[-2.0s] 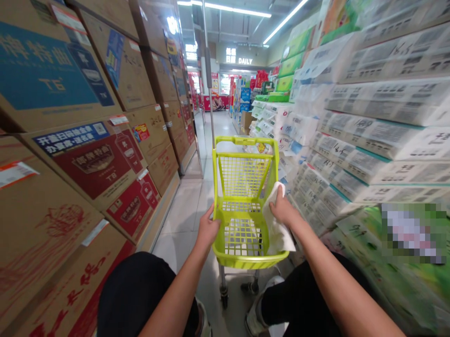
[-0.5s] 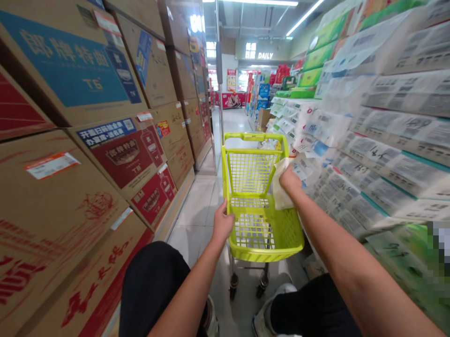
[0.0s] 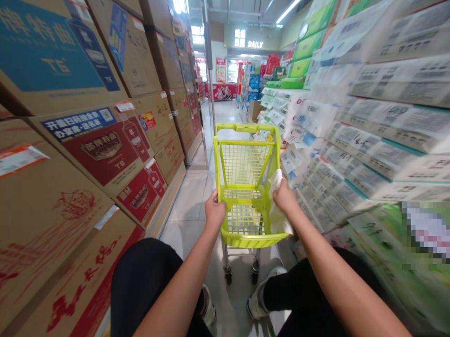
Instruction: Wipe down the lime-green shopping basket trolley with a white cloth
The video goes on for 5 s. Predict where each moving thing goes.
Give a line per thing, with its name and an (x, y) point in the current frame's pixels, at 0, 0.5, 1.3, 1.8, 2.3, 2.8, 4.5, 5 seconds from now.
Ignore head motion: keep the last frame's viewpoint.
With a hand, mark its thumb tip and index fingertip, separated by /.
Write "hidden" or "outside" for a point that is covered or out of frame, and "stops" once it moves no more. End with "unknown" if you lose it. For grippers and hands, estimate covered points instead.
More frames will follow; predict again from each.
lime-green shopping trolley: (246, 192) (248, 193) (240, 185) (237, 185) (240, 187) (237, 189) (239, 184) (236, 181)
white cloth: (278, 204) (279, 212) (264, 176) (268, 199) (271, 195) (261, 166) (266, 186) (253, 203)
left hand: (225, 207)/(222, 187) (228, 209)/(224, 188) (222, 200)/(218, 185) (221, 198)/(219, 181) (226, 201)/(224, 186) (219, 208)/(215, 190) (211, 188)/(213, 177) (225, 210)/(221, 192)
right hand: (276, 191)/(282, 182) (283, 207)/(286, 196) (266, 165)/(268, 160) (271, 198)/(274, 185) (271, 179)/(274, 171) (263, 158)/(266, 156) (260, 180)/(273, 166) (240, 204)/(246, 202)

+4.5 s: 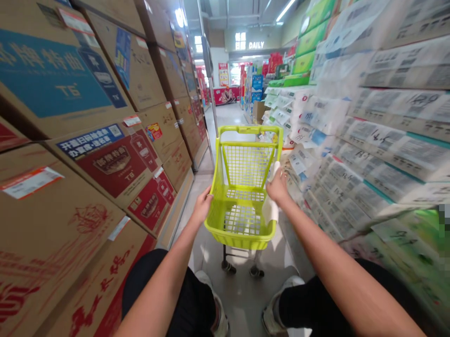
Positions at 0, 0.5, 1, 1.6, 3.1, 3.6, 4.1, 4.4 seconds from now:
lime-green shopping trolley: (245, 192) (241, 190) (238, 193) (245, 193) (243, 198) (231, 187) (230, 195) (229, 184)
white cloth: (274, 192) (260, 212) (257, 208) (231, 227) (287, 208) (241, 226) (270, 191) (264, 190)
left hand: (215, 197)/(217, 186) (230, 222)/(226, 202) (198, 232)/(197, 212) (203, 231)/(196, 235) (191, 215)/(191, 208) (227, 199)/(228, 190) (241, 172)/(227, 150) (238, 203)/(227, 188)
right hand: (267, 186)/(280, 170) (246, 214)/(252, 211) (248, 200)/(254, 199) (220, 215)/(227, 215) (286, 193)/(290, 194) (259, 229)/(254, 210) (286, 149)/(282, 128) (242, 190)/(237, 182)

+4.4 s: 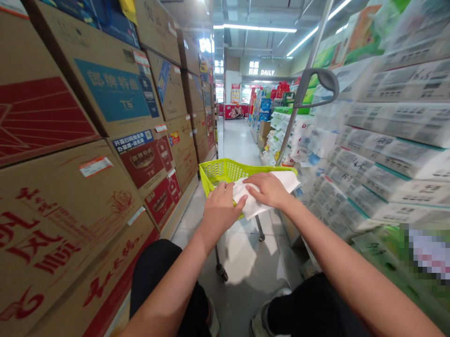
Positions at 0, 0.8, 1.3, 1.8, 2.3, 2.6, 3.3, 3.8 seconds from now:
lime-green shopping trolley: (238, 185) (238, 185) (243, 185) (241, 194) (246, 195) (246, 194) (243, 194) (245, 191)
white cloth: (264, 192) (273, 191) (274, 191) (279, 197) (281, 199) (283, 198) (281, 202) (280, 205)
left hand: (244, 198)/(236, 187) (256, 196)/(244, 199) (256, 204)/(237, 200) (256, 206)/(236, 199) (258, 209)/(238, 201) (260, 210)/(240, 204) (251, 216)/(232, 204) (256, 217)/(235, 209)
right hand: (247, 190)/(244, 184) (263, 180)/(262, 181) (272, 179)/(268, 180) (266, 179)/(269, 187) (274, 185)/(278, 189) (272, 178)/(276, 187) unknown

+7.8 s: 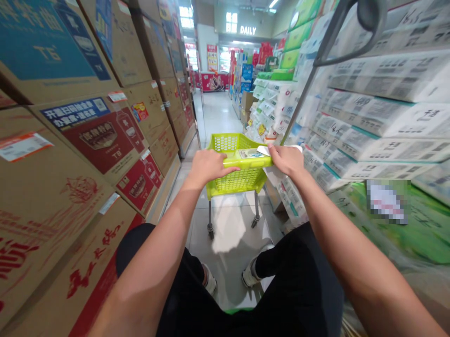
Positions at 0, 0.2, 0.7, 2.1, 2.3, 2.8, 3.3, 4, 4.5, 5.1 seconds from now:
white cloth: (280, 152) (286, 158) (280, 157) (262, 163) (253, 163) (259, 158) (257, 158) (258, 160) (257, 165) (262, 163)
left hand: (239, 167)/(222, 162) (239, 167)/(221, 161) (238, 165)/(219, 159) (240, 166)/(223, 162) (238, 166)/(223, 160) (236, 164)/(223, 161) (240, 164)/(226, 162) (239, 165)/(226, 162) (241, 164)/(228, 160) (239, 164)/(233, 162)
right hand: (267, 146)/(272, 153) (248, 146)/(249, 149) (258, 145)/(258, 150) (245, 143)/(251, 152) (247, 156)/(248, 147) (238, 145)/(247, 152) (248, 142)/(252, 150) (245, 149)/(248, 152) (249, 154)/(238, 155) (243, 149)/(246, 155)

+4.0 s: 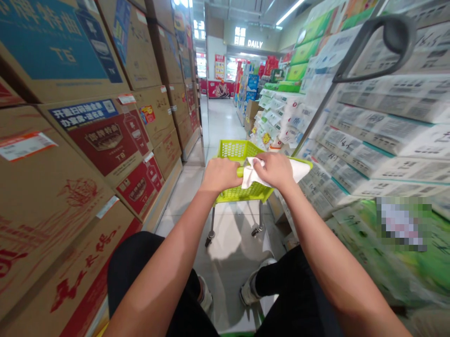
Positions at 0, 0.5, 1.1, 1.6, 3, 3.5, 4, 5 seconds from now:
white cloth: (267, 172) (268, 178) (271, 175) (269, 182) (277, 170) (274, 174) (278, 173) (273, 171)
left hand: (248, 176)/(234, 172) (250, 175)/(235, 170) (248, 175)/(240, 172) (248, 176)/(236, 170) (252, 179)/(232, 171) (244, 179)/(226, 169) stops
right hand: (254, 161)/(257, 163) (260, 166)/(247, 166) (252, 160)/(254, 166) (257, 170)/(252, 177) (271, 157)/(278, 164) (278, 172)/(277, 163) (266, 158)/(269, 161) (278, 159)/(280, 166)

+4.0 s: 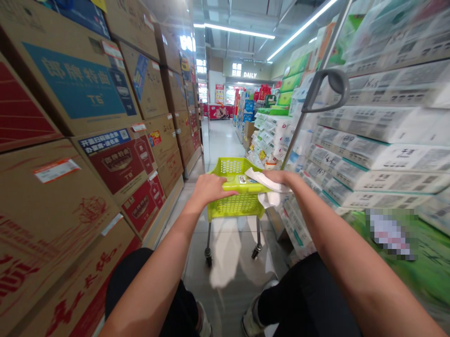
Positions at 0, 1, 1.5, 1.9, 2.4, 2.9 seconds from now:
left hand: (238, 193)/(222, 186) (236, 193)/(221, 186) (235, 193)/(219, 185) (234, 194)/(218, 187) (231, 196)/(217, 185) (229, 196)/(215, 185)
right hand: (258, 174)/(261, 177) (268, 175)/(271, 181) (273, 182)/(273, 182) (263, 177)/(267, 183) (270, 183)/(270, 186) (269, 186)/(268, 187)

